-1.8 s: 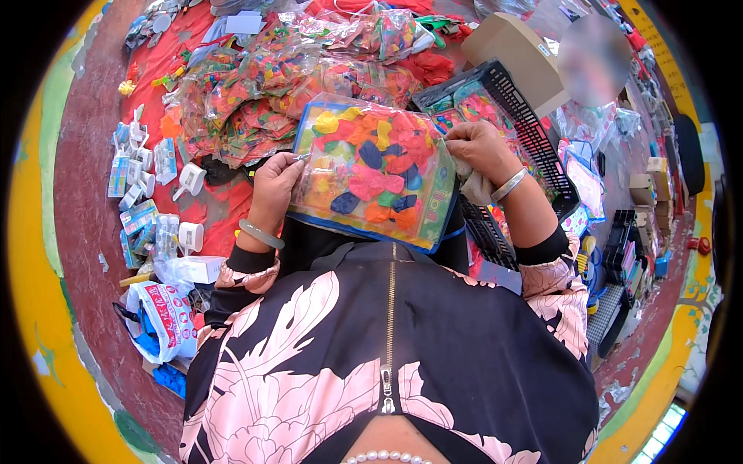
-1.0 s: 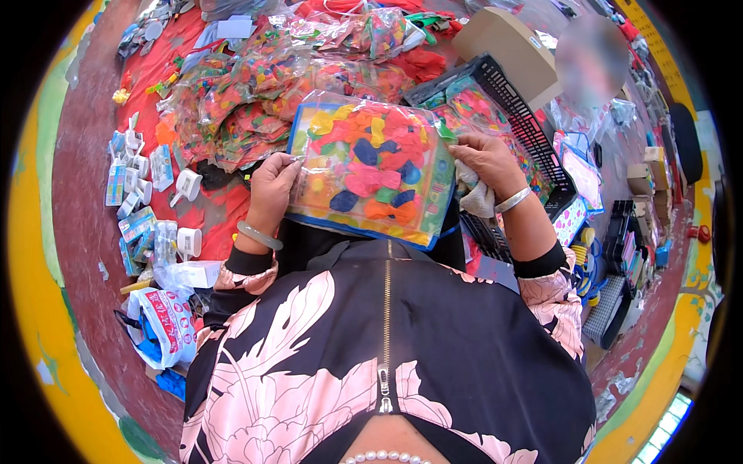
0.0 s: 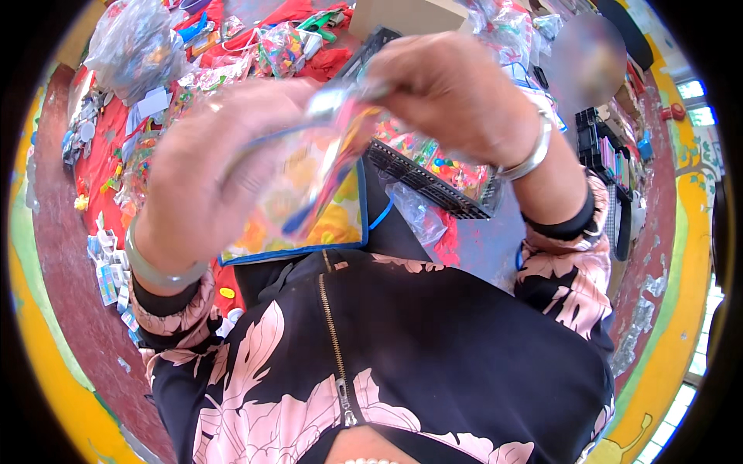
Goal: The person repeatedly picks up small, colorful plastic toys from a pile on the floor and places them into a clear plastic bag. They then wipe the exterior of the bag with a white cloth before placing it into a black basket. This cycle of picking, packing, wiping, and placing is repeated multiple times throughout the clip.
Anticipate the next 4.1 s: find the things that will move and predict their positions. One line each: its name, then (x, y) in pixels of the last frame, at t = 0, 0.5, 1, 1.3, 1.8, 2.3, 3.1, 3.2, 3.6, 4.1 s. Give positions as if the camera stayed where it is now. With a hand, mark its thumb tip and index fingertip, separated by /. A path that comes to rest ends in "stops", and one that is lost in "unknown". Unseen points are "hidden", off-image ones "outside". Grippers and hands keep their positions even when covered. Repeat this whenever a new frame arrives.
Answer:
clear bag of colorful balloons with green header: (319, 162) (455, 84) (429, 76) (375, 86) stops
red-bordered clear bag of colorful balloons: hidden hidden hidden hidden hidden hidden (259, 126) (261, 128) (262, 127) (227, 128)
white cloth: (463, 143) (492, 110) (472, 124) (465, 158) (426, 126) (291, 151) (317, 144) (323, 141) (330, 141) (313, 139)
floral mat with blue trim: (300, 209) (289, 192) (287, 190) (288, 191) (288, 192) (270, 195) (288, 182) (290, 181) (291, 177) (267, 177)
left hand: (273, 132)/(292, 108) (245, 193)/(245, 187) (246, 197)/(247, 190) (248, 194)/(250, 185) (248, 199)/(249, 190) (209, 190)/(223, 189) (255, 136)/(254, 136) (258, 132)/(256, 134) (258, 130)/(254, 135) (206, 127)/(205, 121)
right hand: (386, 89)/(385, 84) (483, 79)/(483, 79) (465, 95)/(463, 103) (461, 137)/(462, 143) (422, 96)/(417, 97) (316, 187)/(297, 168) (328, 181)/(321, 166) (334, 174)/(324, 165) (343, 170)/(329, 165) (328, 175)/(321, 161)

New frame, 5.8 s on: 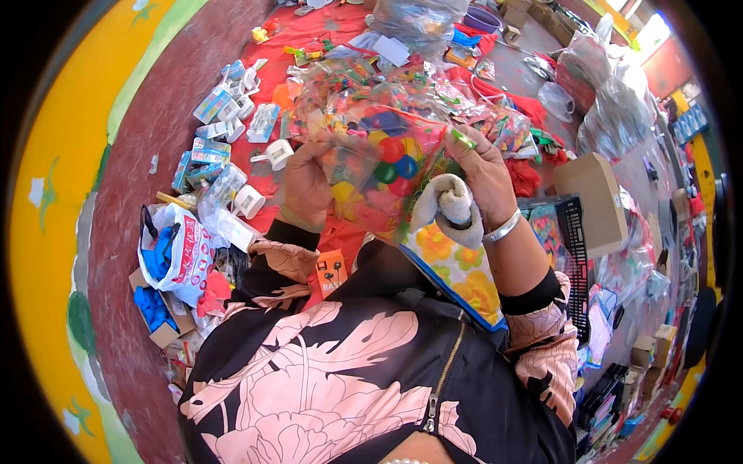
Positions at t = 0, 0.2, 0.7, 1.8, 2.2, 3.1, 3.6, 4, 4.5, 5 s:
red-bordered clear bag of colorful balloons: (381, 166) (398, 173) (417, 177) (447, 179) (454, 174) (475, 171) (469, 167) (438, 165) (428, 165) (479, 197)
white cloth: (448, 209) (474, 209) (501, 218) (533, 231) (535, 255) (485, 256) (491, 265) (502, 272) (465, 281) (518, 307)
left hand: (325, 144)/(347, 132) (324, 142)/(354, 128) (357, 162)/(372, 156) (378, 147)/(397, 149) (382, 121)/(407, 117) (415, 127)/(448, 122) (389, 125)/(419, 123) (369, 113)/(401, 106) (376, 111)/(418, 100) (404, 141)/(424, 135)
right hand: (451, 137)/(442, 130) (463, 133)/(452, 128) (490, 147)/(486, 149) (535, 169)/(527, 153) (548, 187)/(523, 186) (500, 214)/(488, 203) (498, 210)/(492, 199) (511, 225)/(504, 218) (471, 229)/(459, 210) (532, 254)/(533, 255)

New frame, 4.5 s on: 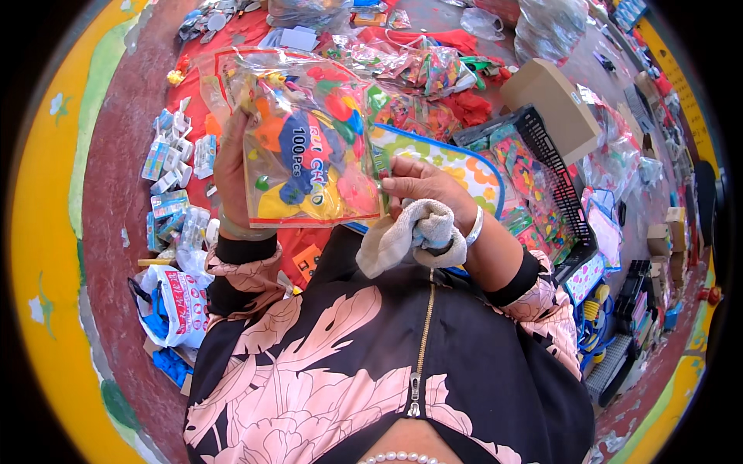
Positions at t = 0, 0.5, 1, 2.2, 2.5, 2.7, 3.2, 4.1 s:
red-bordered clear bag of colorful balloons: (304, 139) (381, 145) (430, 194) (420, 190) (418, 193) stops
white cloth: (409, 235) (477, 244) (486, 274) (402, 173) (449, 175) (465, 182) (515, 210) (498, 234)
left hand: (233, 117)/(267, 86) (289, 125)/(310, 110) (370, 166)/(377, 169) (361, 159)/(369, 165) (362, 160)/(368, 167) (362, 160)/(368, 167) (366, 146)/(370, 151) (350, 185)/(359, 191)
right hand: (390, 180)/(375, 166) (471, 181)/(472, 181) (483, 226)/(487, 238) (382, 210)/(380, 182) (433, 207)/(430, 179) (459, 209)/(458, 181) (503, 171)/(510, 162) (484, 267)/(482, 260)

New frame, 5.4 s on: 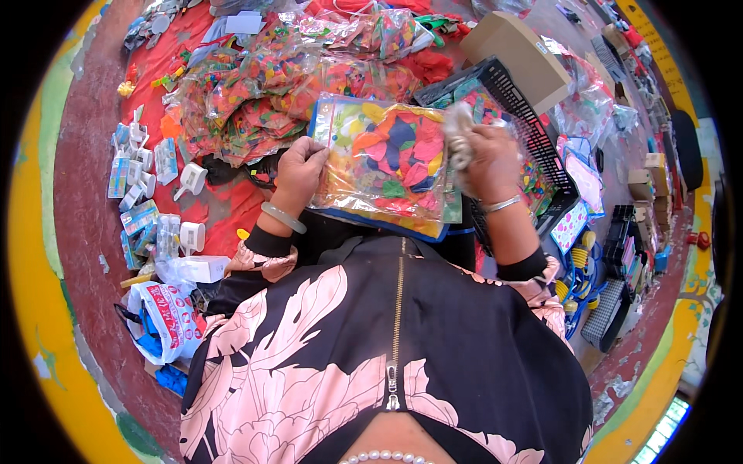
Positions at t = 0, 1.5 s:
white cloth: (460, 142) (470, 209)
right hand: (472, 147)/(469, 137) (461, 168)/(459, 172)

